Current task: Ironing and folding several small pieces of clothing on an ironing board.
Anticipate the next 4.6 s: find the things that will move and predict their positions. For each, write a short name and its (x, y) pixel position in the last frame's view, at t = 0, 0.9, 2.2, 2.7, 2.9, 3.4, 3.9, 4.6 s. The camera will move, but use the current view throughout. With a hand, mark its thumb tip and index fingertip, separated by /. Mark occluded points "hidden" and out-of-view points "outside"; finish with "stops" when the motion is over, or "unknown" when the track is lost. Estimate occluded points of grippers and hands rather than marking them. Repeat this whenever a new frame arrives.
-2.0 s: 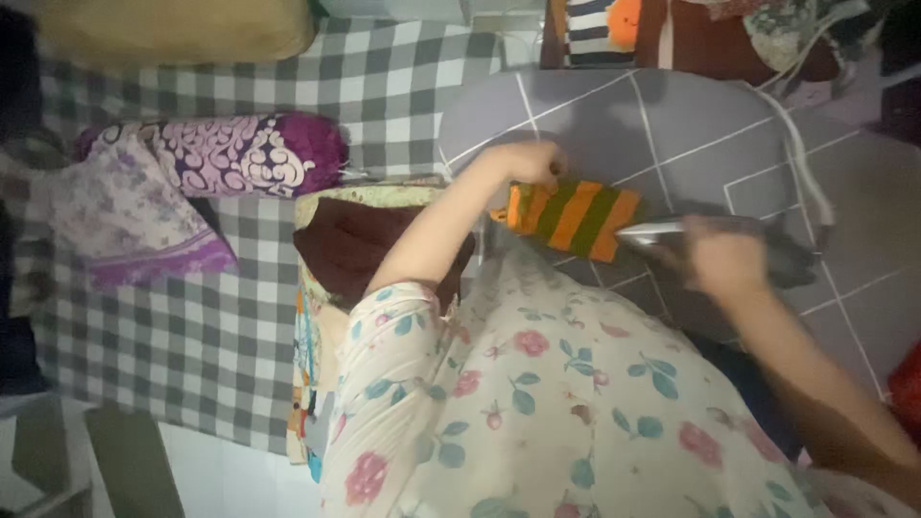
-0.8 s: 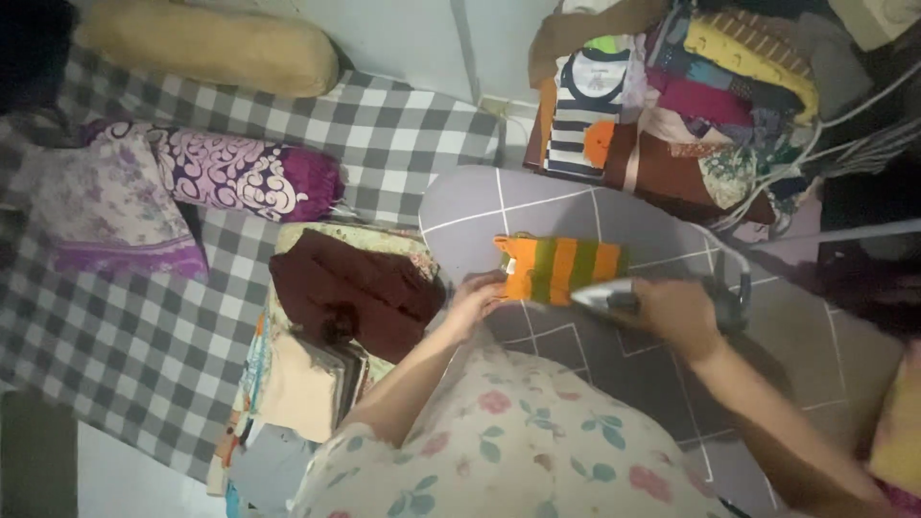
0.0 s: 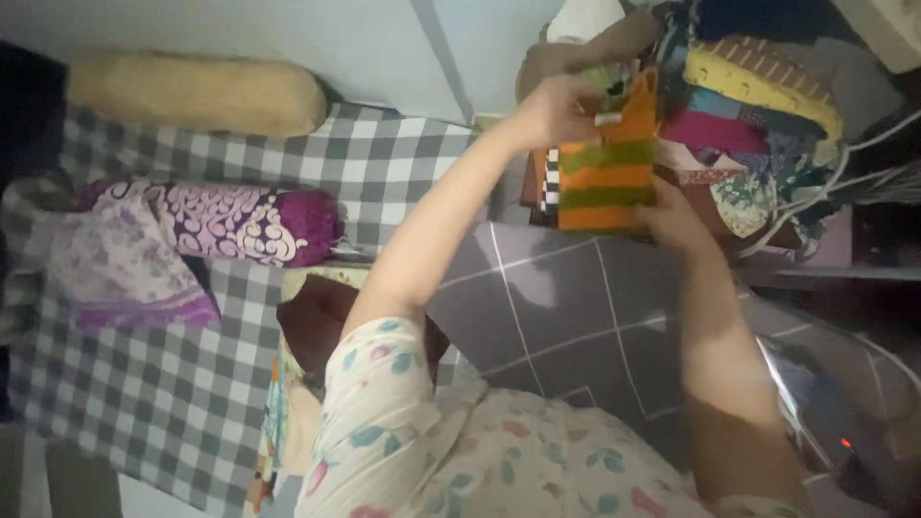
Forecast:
orange and green striped garment: (607, 170) (587, 157) (601, 169) stops
light blue daisy-print garment: hidden hidden outside (629, 324) (591, 302) (608, 328) (630, 352) (609, 326)
left hand: (595, 137)/(597, 112) (589, 176)/(601, 155) (638, 323)/(639, 313) (578, 301)/(580, 277) (543, 298)/(542, 267) (535, 304)/(546, 267) (544, 295)/(542, 263) (552, 269)/(558, 257)
right hand: (622, 211)/(618, 179) (748, 307)/(802, 300) outside (667, 329)/(672, 314) (627, 316)/(628, 283) (691, 386)/(694, 374) (656, 424)/(669, 400) (681, 302)/(682, 298)

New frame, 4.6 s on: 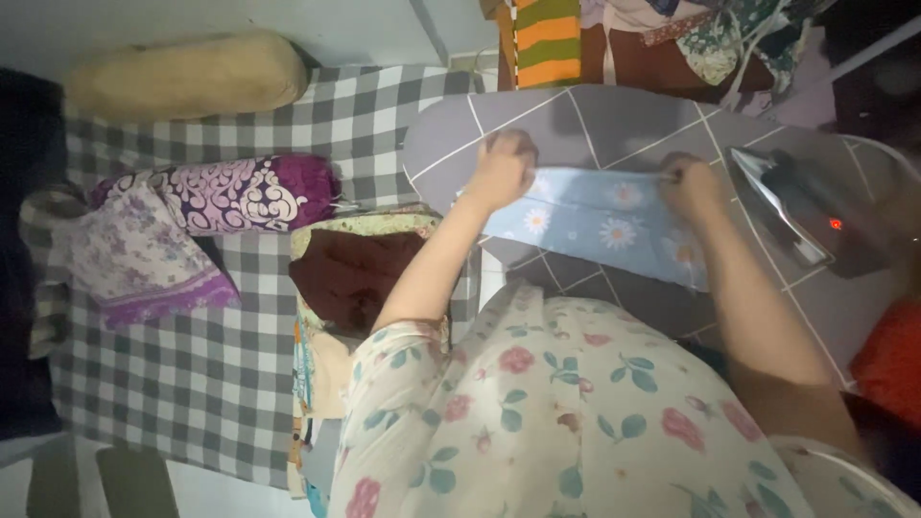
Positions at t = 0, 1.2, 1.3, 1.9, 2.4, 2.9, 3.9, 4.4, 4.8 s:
clothes iron: (806, 209) (806, 209) (806, 209) (806, 209) (789, 192) (687, 176) (581, 197) (658, 219) (568, 224)
light blue daisy-print garment: (597, 220) (595, 193) (595, 194) (592, 204) (584, 200) (585, 211) (610, 225) (571, 216) (560, 190)
left hand: (528, 174)/(532, 160) (521, 125)/(524, 113) (543, 153)/(535, 134) (504, 269)/(512, 258) (462, 191)/(464, 168) (465, 155)/(467, 141) (474, 177)/(464, 164) (465, 238)/(454, 241) (456, 243)/(455, 242)
right hand: (666, 180)/(668, 176) (661, 147)/(673, 132) (638, 173)/(651, 153) (632, 292)/(633, 289) (773, 200)/(831, 184) (681, 171)/(689, 167) (544, 205)/(562, 165) (615, 232)/(648, 202) (528, 234)/(549, 216)

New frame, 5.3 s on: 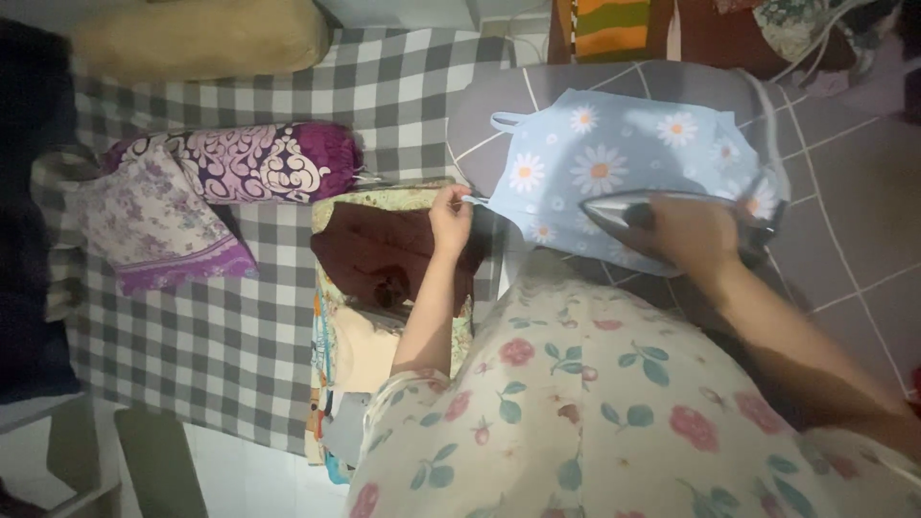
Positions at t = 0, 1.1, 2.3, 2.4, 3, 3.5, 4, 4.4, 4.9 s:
clothes iron: (676, 229) (909, 240) (917, 251) (917, 251) (740, 225) (673, 209) outside outside outside
light blue daisy-print garment: (626, 173) (654, 178) (654, 154) (660, 158) (680, 160) (677, 158) (656, 179) (657, 178) (651, 190)
left hand: (466, 204)/(468, 190) (525, 232)/(539, 211) (565, 173)/(565, 152) (547, 183)/(546, 159) (521, 188)/(524, 179) (508, 170)/(515, 164) (520, 129)/(526, 120) (578, 108)/(587, 100) (533, 176)/(532, 164)
right hand: (622, 232)/(652, 220) (874, 228)/outside (743, 185)/(762, 174) (827, 218)/(880, 205) (711, 233)/(737, 222) (617, 210)/(648, 193) (899, 234)/outside (734, 136)/(734, 123) (800, 217)/(841, 199)

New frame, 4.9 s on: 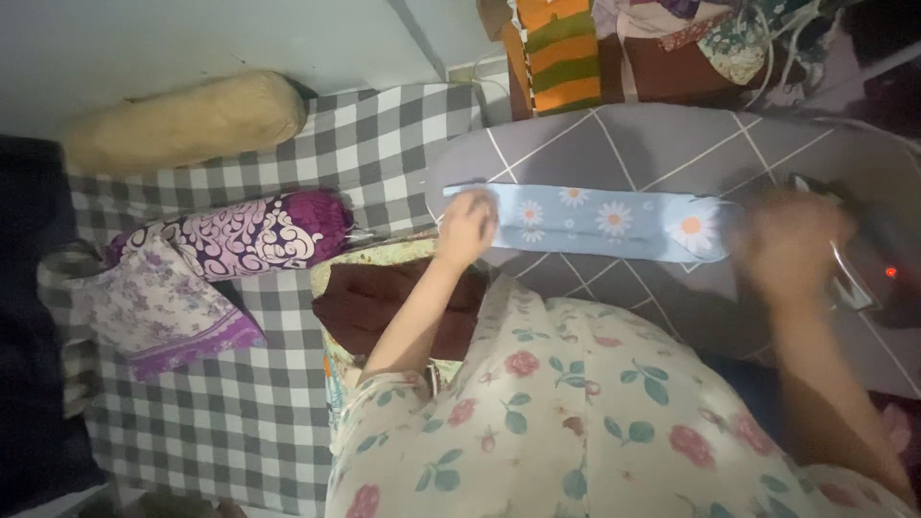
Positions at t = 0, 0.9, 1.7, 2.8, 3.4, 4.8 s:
clothes iron: (856, 248) (559, 211) (891, 231) (830, 239) (843, 225) (748, 255)
light blue daisy-print garment: (597, 222) (601, 221) (585, 214) (525, 219) (535, 213) (538, 221)
left hand: (490, 220)/(488, 209) (448, 182)/(450, 171) (586, 252)/(609, 219) (484, 204)/(501, 192) (481, 211)/(477, 200) (506, 208)/(512, 189)
right hand: (739, 231)/(770, 212) (521, 208)/(549, 190) (869, 219)/(907, 223) (533, 278)/(530, 230) (802, 201)/(856, 211) (710, 253)/(755, 244)

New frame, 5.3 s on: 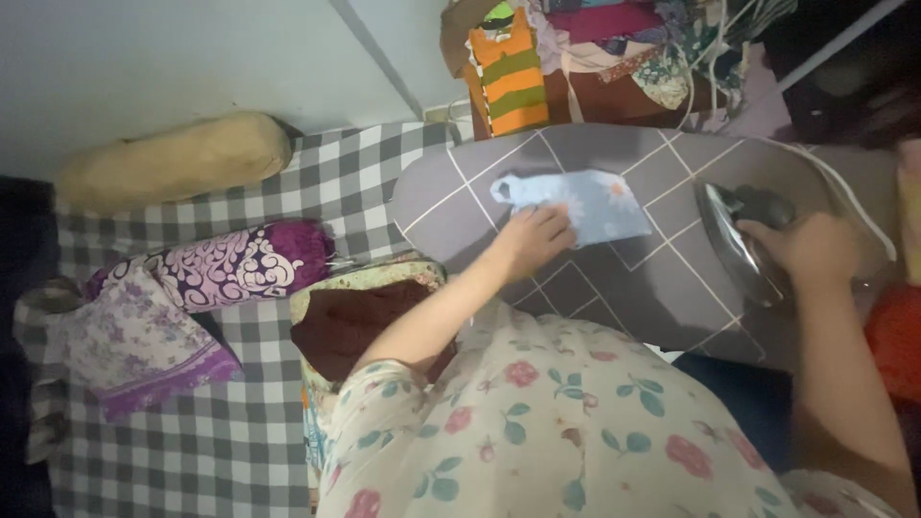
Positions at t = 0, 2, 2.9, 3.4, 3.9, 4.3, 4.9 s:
clothes iron: (758, 242) outside (820, 222) stops
light blue daisy-print garment: (576, 207) (527, 210) (527, 45) (541, 79) (523, 77) (530, 69) (530, 69)
left hand: (554, 249)/(569, 237) (516, 221)/(505, 209) (519, 26)/(527, 21) (518, 64)/(507, 30) (509, 72)/(469, 50) (624, 147)/(585, 114) (690, 191)/(709, 177)
right hand: (736, 231)/(792, 241) outside (554, 90)/(551, 84) (562, 124)/(570, 108) (653, 135)/(665, 112) outside outside

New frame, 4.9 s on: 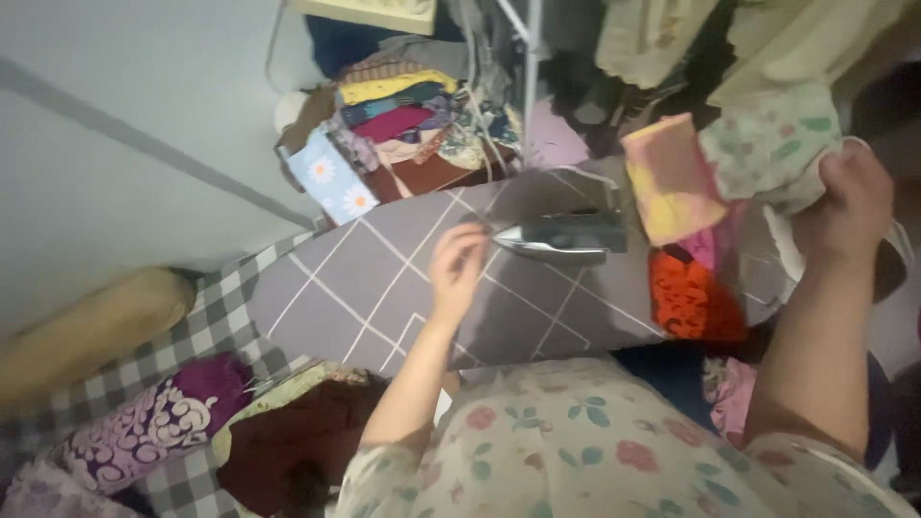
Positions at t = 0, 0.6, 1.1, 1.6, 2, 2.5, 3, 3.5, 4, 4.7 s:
clothes iron: (564, 237) (564, 237) (564, 237) (564, 237) (564, 237) (564, 237) (525, 254) (485, 271) (373, 279) (424, 323)
white floral garment with pink trim: (773, 147) (362, 299) (378, 314) (445, 271) (441, 287) (441, 299) (465, 292) (443, 301) (445, 300) (425, 295)
left hand: (481, 251)/(486, 237) (317, 287)/(316, 277) (272, 349)/(256, 314) (355, 346)/(364, 327) (374, 363)/(370, 341) (360, 377)/(357, 357) (368, 265)/(362, 266) (355, 254)/(352, 256) (351, 352)/(334, 348) (354, 359)/(342, 360)
right hand: (825, 168)/(813, 156) (405, 255)/(401, 242) unknown

